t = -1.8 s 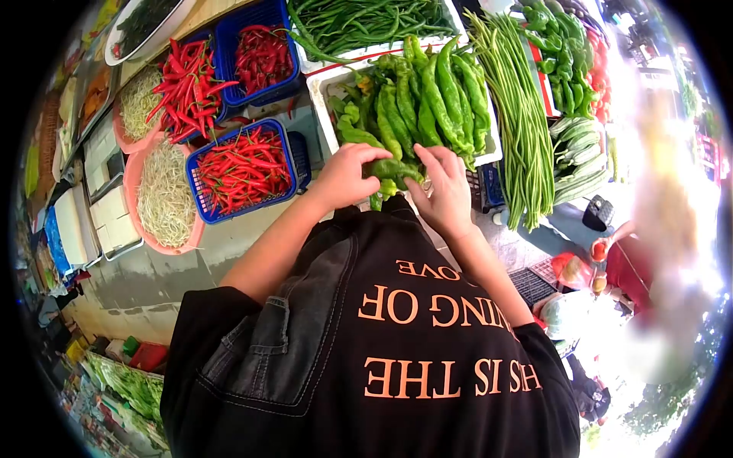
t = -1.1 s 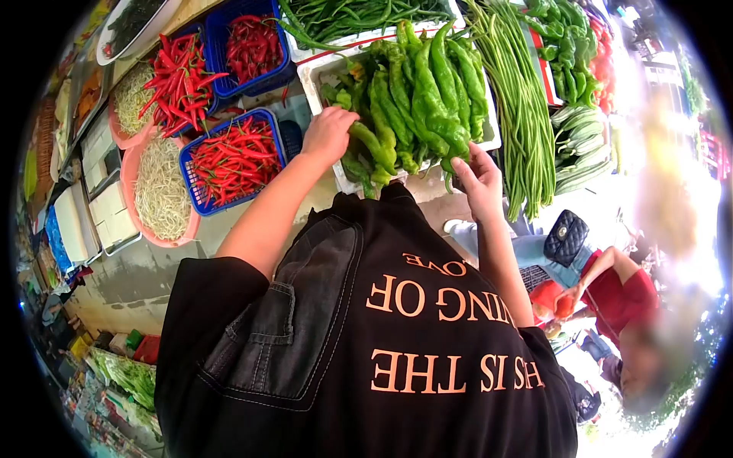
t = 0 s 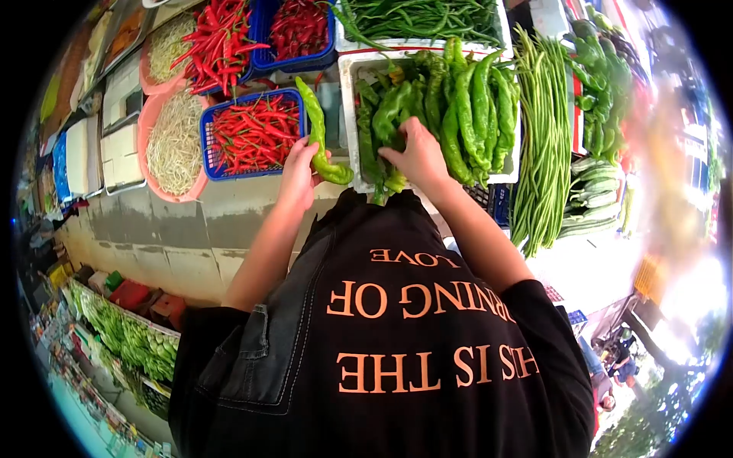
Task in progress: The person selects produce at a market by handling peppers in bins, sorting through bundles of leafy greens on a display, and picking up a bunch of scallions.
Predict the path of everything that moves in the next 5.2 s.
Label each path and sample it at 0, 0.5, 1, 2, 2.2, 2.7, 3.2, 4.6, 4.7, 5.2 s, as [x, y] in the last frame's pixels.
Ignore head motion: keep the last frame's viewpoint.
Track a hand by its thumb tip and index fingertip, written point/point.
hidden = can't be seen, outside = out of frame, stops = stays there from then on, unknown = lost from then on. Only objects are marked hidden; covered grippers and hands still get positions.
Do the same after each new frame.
light green pepper with a bent end: [317, 133] [337, 128] [421, 110] [406, 111] [406, 111] [406, 111] [406, 111] [399, 104] [399, 104] [396, 111]
long wrinkled green pepper: hidden hidden hidden [381, 186] [381, 188] [340, 156] [409, 149] [453, 108] stops
left hand: [313, 145]/[317, 137] [335, 140]/[338, 133] [410, 121]/[407, 115] [375, 146]/[363, 140] [384, 166]/[365, 149] [338, 139]/[343, 134] [386, 138]/[404, 150] [404, 138]/[395, 108] [403, 139]/[392, 109] [404, 182]/[391, 161]
right hand: [385, 151]/[407, 132] [409, 149]/[410, 140] [462, 172]/[463, 167] [468, 172]/[464, 168] [462, 173]/[459, 167] [455, 183]/[450, 170] [451, 202]/[454, 183] [469, 157]/[472, 130] [466, 156]/[469, 129] [487, 177]/[489, 159]

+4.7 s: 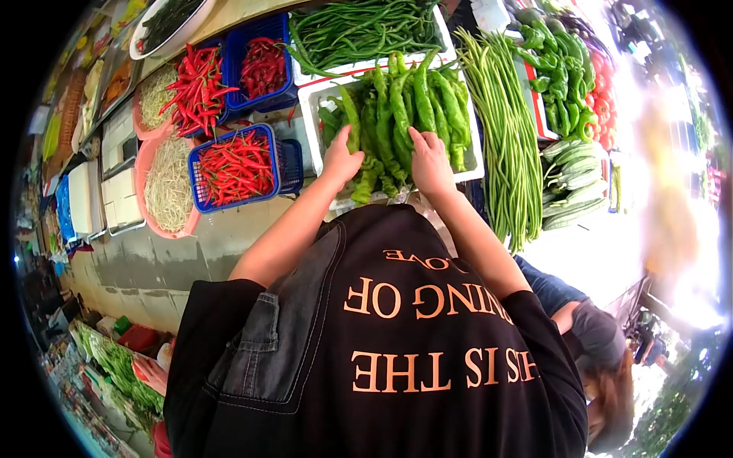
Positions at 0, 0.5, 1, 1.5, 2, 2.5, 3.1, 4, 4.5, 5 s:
thin dark green chili: hidden hidden hidden hidden hidden [305, 56] [319, 68] [312, 16] [344, 19] outside
left hand: [359, 152]/[347, 128] [368, 193]/[355, 176] [366, 190]/[355, 174] [353, 177]/[344, 172] [346, 146]/[342, 143] [303, 74]/[305, 65] [301, 64]/[309, 61] [291, 27]/[293, 21] [336, 34]/[334, 23] outside
right hand: [417, 155]/[414, 130] [437, 169]/[435, 152] [435, 167]/[431, 154] [443, 166]/[438, 153] [480, 153]/[477, 144] [497, 151]/[494, 144] [139, 346]/[130, 261] [479, 99]/[466, 82] [499, 151]/[487, 138] [503, 123]/[494, 112]

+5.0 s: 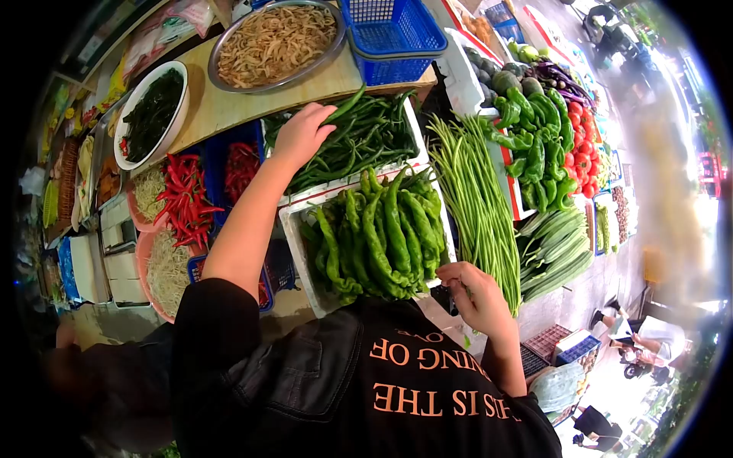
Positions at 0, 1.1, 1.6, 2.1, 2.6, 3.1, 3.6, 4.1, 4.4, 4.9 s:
left hand: [333, 128]/[331, 109] [342, 145]/[354, 127] [330, 134]/[338, 116] [333, 148]/[340, 126] [328, 140]/[342, 119] [383, 142]/[390, 115] [394, 131]/[394, 125] [338, 163]/[336, 155] [325, 189]/[321, 183] [314, 243]/[312, 239]
right hand: [458, 284]/[449, 277] [471, 310]/[467, 299] [468, 320]/[463, 308] [458, 312]/[456, 303] [454, 298]/[447, 291] [455, 294]/[449, 285] [472, 306]/[465, 296] [445, 313]/[438, 306] [430, 308]/[423, 302] [393, 263]/[389, 240]

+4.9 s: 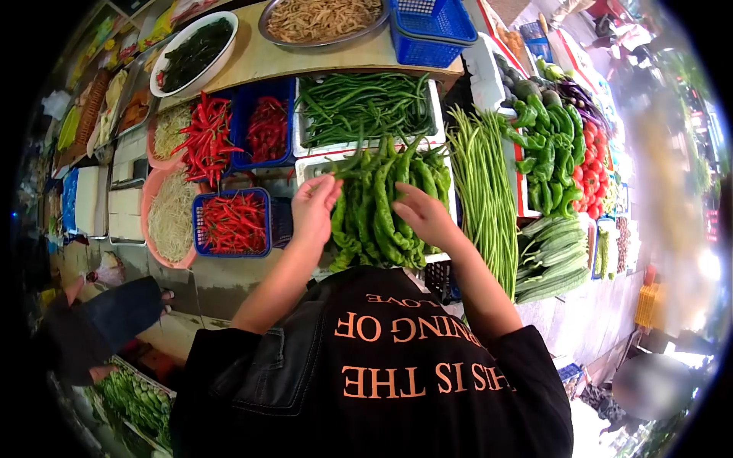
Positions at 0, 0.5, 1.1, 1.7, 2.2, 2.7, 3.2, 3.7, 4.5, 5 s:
bunch of thin dark green chilies: hidden [474, 213] [507, 242] [471, 220] [388, 215] [328, 238] [299, 216] [305, 211] [293, 225] [286, 227]
left hand: [328, 180]/[327, 177] [392, 176]/[393, 164] [399, 119]/[407, 114] [388, 132]/[394, 124] [381, 231]/[382, 207] [317, 217]/[322, 209] [297, 201]/[305, 190] [302, 197]/[305, 190] [292, 212]/[290, 205] [289, 217]/[285, 210]
right hand: [400, 209]/[400, 189] [479, 196]/[476, 190] [513, 228]/[512, 221] [473, 205]/[472, 195] [389, 210]/[394, 195] [324, 211]/[334, 198] [426, 115]/[426, 108] [417, 98]/[433, 82] [387, 79]/[373, 70] [376, 93]/[366, 91]

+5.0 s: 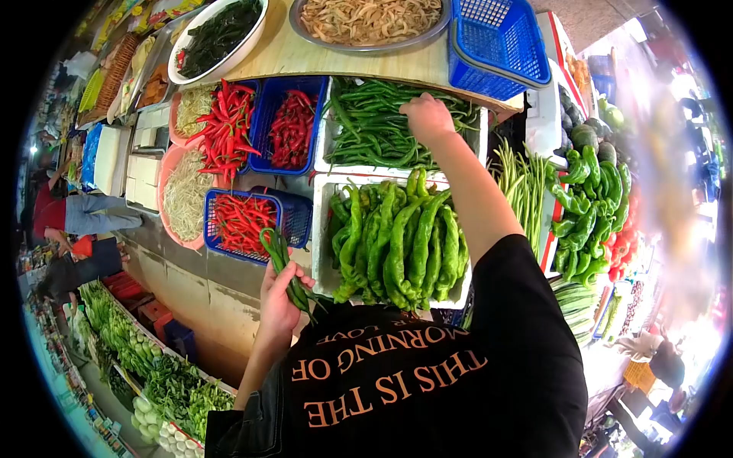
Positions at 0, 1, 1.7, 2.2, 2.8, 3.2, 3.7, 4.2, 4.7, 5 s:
bunch of thin dark green chilies: [287, 273] [305, 245] [373, 104] hidden hidden hidden hidden hidden hidden hidden
thin dark green chili: hidden hidden hidden hidden hidden [347, 98] [339, 62] [400, 88] [409, 65] hidden
left hand: [290, 264]/[289, 250] [318, 251]/[312, 233] [405, 127]/[419, 100] [299, 271]/[298, 251] [296, 331]/[290, 320] [295, 338]/[291, 329] [292, 339]/[287, 330] [297, 340]/[292, 332] [294, 331]/[290, 322] [293, 340]/[289, 332]
right hand: [417, 118]/[406, 113] [471, 169]/[460, 164] [492, 156]/[490, 143] [408, 114]/[410, 97] [415, 106]/[416, 89] [351, 118]/[349, 99] [366, 86]/[361, 69] [414, 100]/[407, 84] [430, 88]/[427, 72] [401, 123]/[401, 94]

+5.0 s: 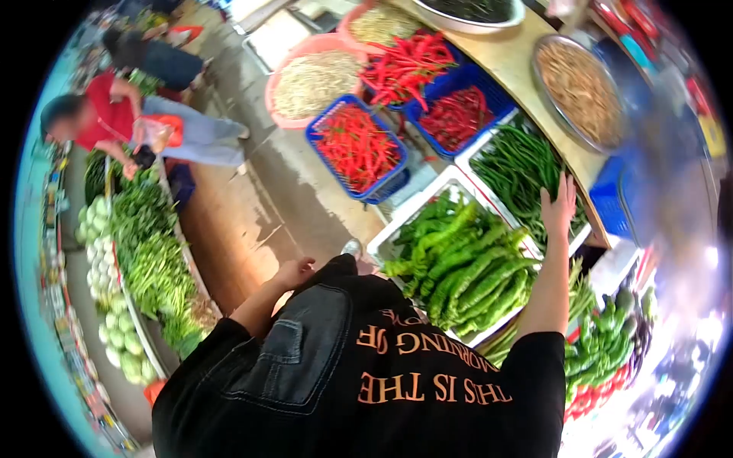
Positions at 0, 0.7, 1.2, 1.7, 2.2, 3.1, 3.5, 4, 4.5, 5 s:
left hand: [312, 272]/[312, 262] [311, 270]/[311, 258] [292, 244]/[295, 236] [238, 227]/[239, 225] [252, 229]/[254, 226] [284, 122]/[287, 126] [285, 108]/[288, 111] [294, 111]/[292, 110] [324, 111]/[320, 106] [267, 77]/[263, 79]
right hand: [545, 190]/[563, 172] [533, 180]/[554, 160] [508, 205]/[518, 193] [297, 168]/[301, 161] [294, 148]/[295, 142] [308, 99]/[315, 95] [296, 104]/[305, 99] [294, 128]/[306, 125] [291, 186]/[303, 179] [260, 148]/[269, 146]

